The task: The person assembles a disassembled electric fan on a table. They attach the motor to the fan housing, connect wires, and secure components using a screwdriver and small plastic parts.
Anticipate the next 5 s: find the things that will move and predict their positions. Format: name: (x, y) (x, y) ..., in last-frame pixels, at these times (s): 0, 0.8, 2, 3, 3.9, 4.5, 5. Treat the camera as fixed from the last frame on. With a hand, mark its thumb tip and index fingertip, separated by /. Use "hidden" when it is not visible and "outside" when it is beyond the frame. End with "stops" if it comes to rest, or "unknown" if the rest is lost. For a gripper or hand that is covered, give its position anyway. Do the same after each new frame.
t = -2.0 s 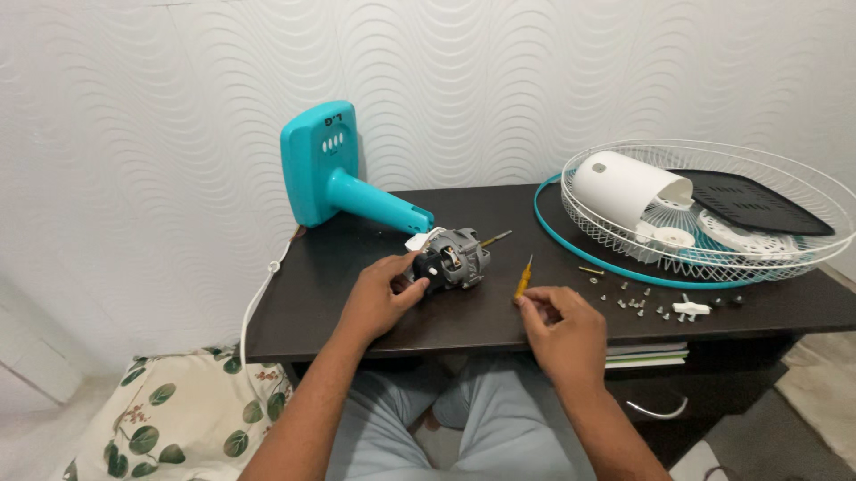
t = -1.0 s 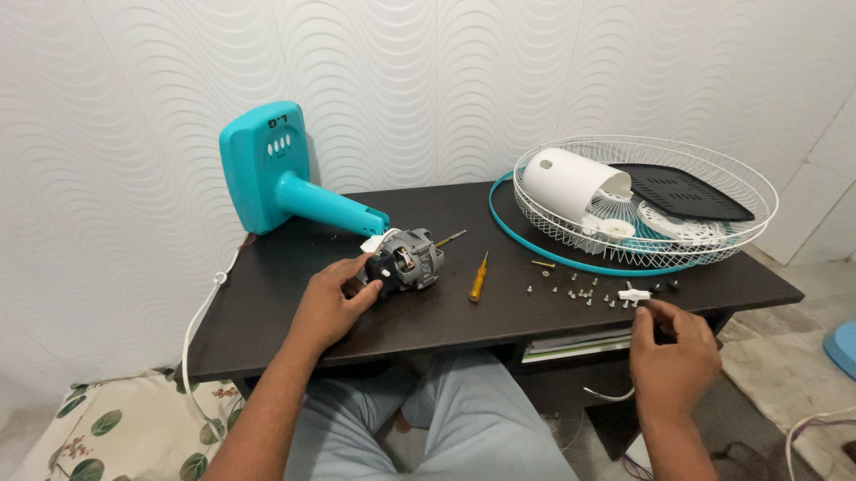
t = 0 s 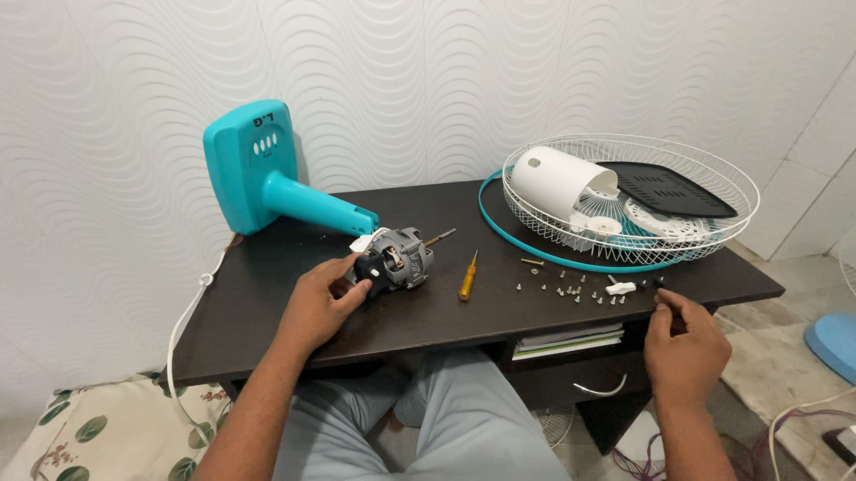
right hand: (664, 305)/(661, 297) (638, 306)/(645, 296) (524, 309)/(528, 299) (514, 333)/(516, 311) (524, 346)/(518, 310) stops

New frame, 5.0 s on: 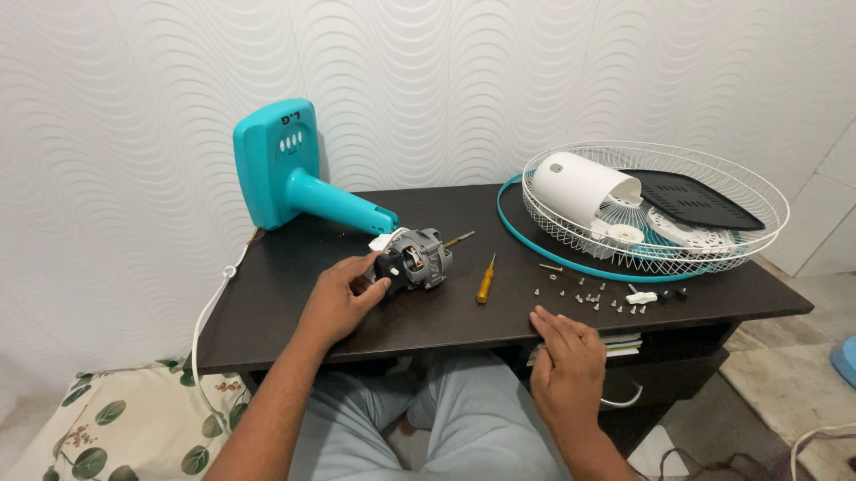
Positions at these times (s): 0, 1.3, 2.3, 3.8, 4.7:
right hand: (546, 348)/(536, 316) (420, 282)/(425, 276) (400, 265)/(405, 252) (396, 264)/(398, 255) (393, 263)/(400, 258)

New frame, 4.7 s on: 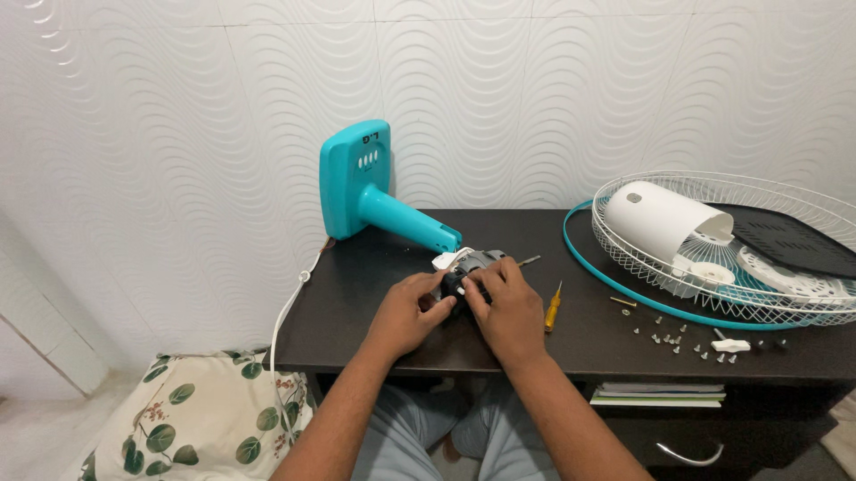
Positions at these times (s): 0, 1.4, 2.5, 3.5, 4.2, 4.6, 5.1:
yellow screwdriver: (552, 309) (552, 309) (514, 302) (503, 302) (495, 303) (489, 298) (504, 296)
right hand: (465, 282)/(473, 278) (468, 285)/(477, 276) (516, 304)/(522, 294) (490, 297)/(494, 292) (491, 308)/(504, 293) (493, 312)/(496, 295) (494, 298)/(506, 288)

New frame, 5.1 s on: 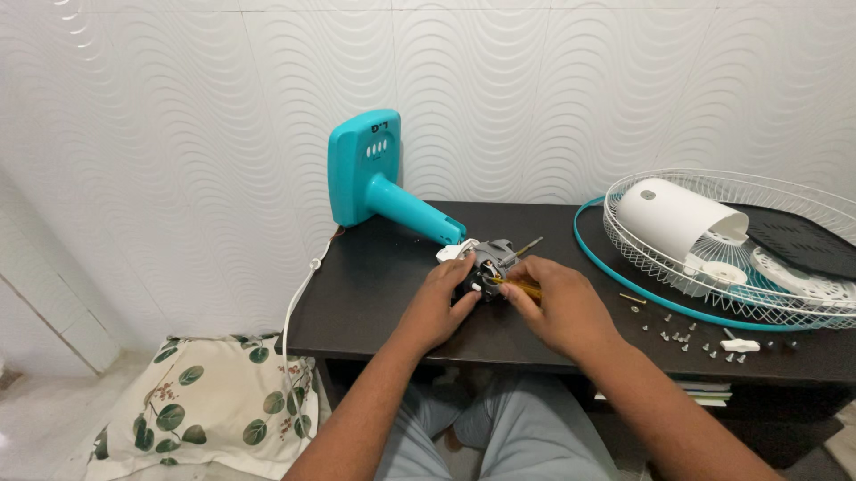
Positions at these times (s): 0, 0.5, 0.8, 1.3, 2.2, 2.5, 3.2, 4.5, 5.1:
yellow screwdriver: (515, 286) (506, 281) (501, 283) (500, 277) (499, 284) (507, 283) hidden (508, 291) (507, 291)
right hand: (505, 287)/(517, 278) (513, 279)/(521, 291) (509, 297)/(513, 284) (507, 296)/(508, 281) (502, 290)/(507, 292) (501, 289)/(506, 292) (504, 298)/(502, 278) (506, 294)/(506, 290) (499, 285)/(495, 285)

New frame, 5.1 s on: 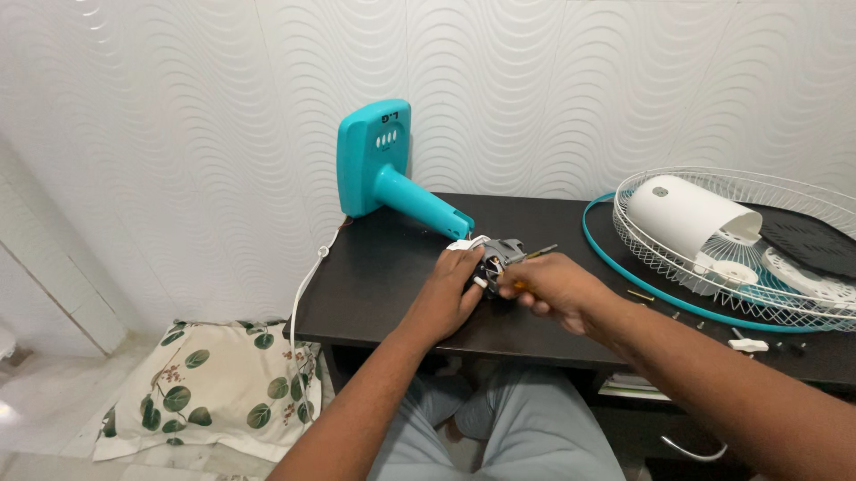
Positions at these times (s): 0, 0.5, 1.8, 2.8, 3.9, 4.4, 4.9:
right hand: (508, 278)/(504, 278) (505, 278)/(501, 292) (515, 296)/(502, 273) (507, 290)/(504, 279) (504, 279)/(508, 277) stops

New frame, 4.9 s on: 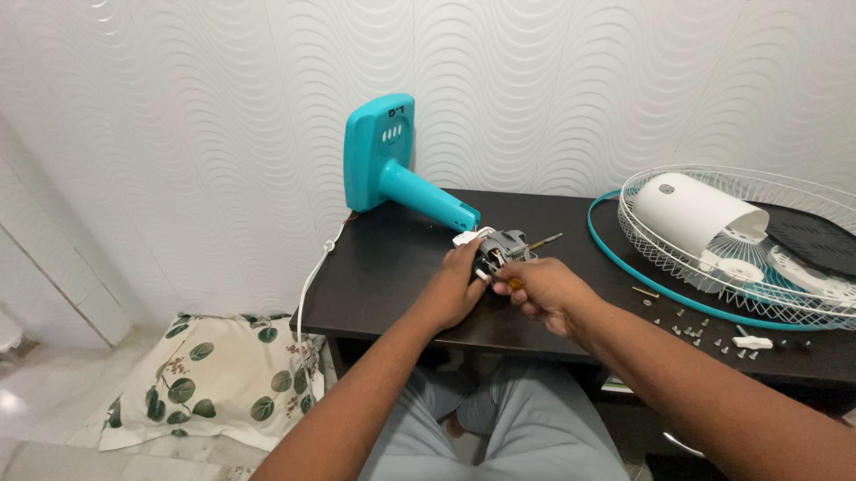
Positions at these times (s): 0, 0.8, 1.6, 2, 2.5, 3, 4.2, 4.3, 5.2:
yellow screwdriver: (512, 283) (506, 276) (505, 278) (571, 310) (592, 322) stops
small silver screw: hidden hidden hidden hidden hidden (700, 343) (695, 338) (675, 332) (502, 284)
left hand: (486, 280)/(476, 237) (488, 298)/(477, 237) (486, 301)/(476, 240) (486, 296)/(478, 239) (489, 286)/(471, 235) (454, 248)/(457, 234) (450, 246)/(452, 263) (450, 247)/(453, 260) (465, 277)/(463, 254)
right hand: (502, 274)/(505, 279) (503, 279)/(508, 285) (507, 275)/(506, 286) (570, 314)/(571, 299) (677, 331)/(683, 326) (704, 348)/(717, 341) (694, 344)/(703, 345) (721, 335)/(728, 337) (504, 295)/(506, 284)

